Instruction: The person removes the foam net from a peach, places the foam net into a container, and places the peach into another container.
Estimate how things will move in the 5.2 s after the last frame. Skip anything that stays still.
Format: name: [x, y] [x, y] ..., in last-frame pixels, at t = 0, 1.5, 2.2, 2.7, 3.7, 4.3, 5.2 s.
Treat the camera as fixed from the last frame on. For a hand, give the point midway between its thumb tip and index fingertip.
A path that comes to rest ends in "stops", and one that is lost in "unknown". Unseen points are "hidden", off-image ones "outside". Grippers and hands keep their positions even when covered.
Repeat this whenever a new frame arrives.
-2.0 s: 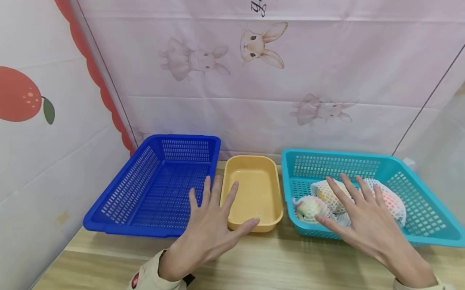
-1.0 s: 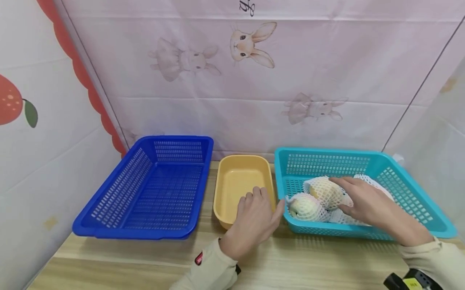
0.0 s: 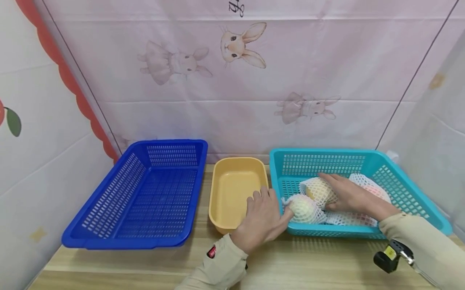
yellow peach: [320, 192] [322, 189] [328, 178] [312, 200] [265, 274] [255, 268] [258, 269]
white foam net: [319, 192] [321, 190] [328, 179] [312, 200] [262, 274] [255, 270] [261, 271]
left hand: [277, 206] [276, 205] [267, 208] [252, 222] [220, 258] [225, 264] [224, 270]
right hand: [317, 190] [320, 187] [326, 177] [309, 199] [254, 273] [255, 269] [273, 271]

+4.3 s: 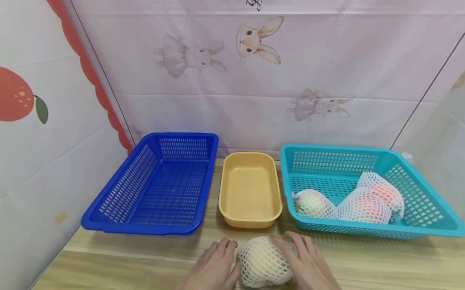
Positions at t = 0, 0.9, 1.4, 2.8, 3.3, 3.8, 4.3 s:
left hand: [235, 255] [233, 261] [241, 266] [260, 259] [262, 261] [255, 255] [251, 253]
right hand: [264, 261] [283, 264] [283, 266] [285, 269] [286, 268] [290, 266] [292, 263]

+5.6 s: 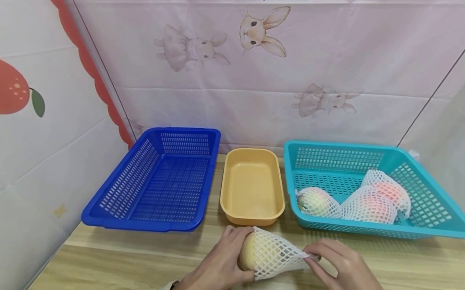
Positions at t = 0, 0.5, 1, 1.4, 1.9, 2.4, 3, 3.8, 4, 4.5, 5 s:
yellow peach: [256, 253] [252, 253] [248, 252] [245, 252] [241, 253] [237, 252] [230, 247] [215, 225] [212, 219] [202, 210] [185, 200]
white foam net: [276, 255] [276, 255] [277, 254] [278, 254] [279, 254] [277, 247] [271, 237] [261, 212] [258, 205] [258, 197] [259, 193]
left hand: [252, 250] [249, 251] [245, 251] [242, 251] [236, 252] [231, 251] [223, 247] [207, 225] [205, 220] [195, 211] [179, 201]
right hand: [301, 258] [301, 258] [302, 257] [304, 256] [305, 255] [302, 245] [297, 235] [289, 214] [286, 209] [285, 204] [281, 198]

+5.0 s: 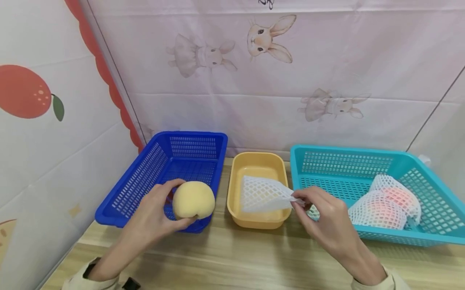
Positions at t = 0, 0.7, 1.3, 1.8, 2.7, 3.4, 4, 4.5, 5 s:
yellow peach: [193, 201] [189, 195] [185, 195] [185, 195] [188, 186] [189, 201] [178, 210] stops
white foam net: [265, 195] [264, 202] [258, 206] [256, 201] [260, 195] stops
left hand: [187, 202] [181, 195] [179, 195] [179, 195] [183, 187] [184, 201] [186, 191] [205, 184] [235, 186]
right hand: [287, 201] [279, 205] [272, 201] [271, 198] [285, 200] [289, 200] [291, 199] [295, 195] [308, 196]

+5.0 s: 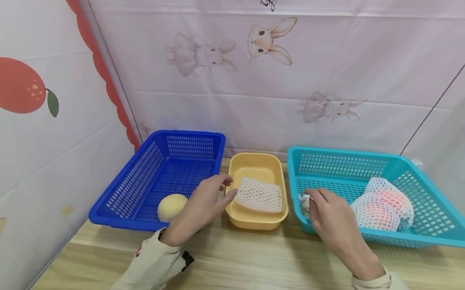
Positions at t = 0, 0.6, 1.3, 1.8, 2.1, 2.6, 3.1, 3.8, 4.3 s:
pink-yellow peach in foam net: [307, 205] [307, 205] [307, 205] [307, 205] [307, 205] [307, 205] [319, 207] [319, 208] [318, 204]
left hand: [232, 186] [257, 193] [286, 200] [293, 204] stops
right hand: [304, 196] [318, 198] [331, 200] [333, 202] [333, 202] [322, 204] [316, 204] [312, 207] [314, 204]

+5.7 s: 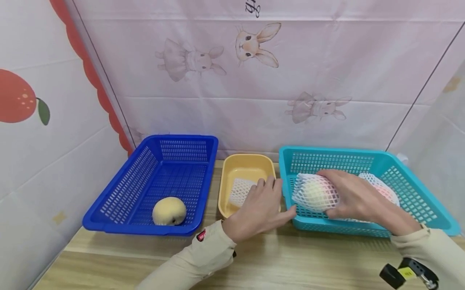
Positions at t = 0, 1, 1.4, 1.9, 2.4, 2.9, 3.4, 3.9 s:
pink-yellow peach in foam net: [316, 193] [296, 220] [279, 250] [274, 264] [277, 249] stops
left hand: [284, 197] [268, 216] [252, 240] [245, 256] [239, 249] [245, 246] [255, 245] [265, 246]
right hand: [318, 193] [296, 221] [280, 249] [275, 264] [286, 252] [290, 247] stops

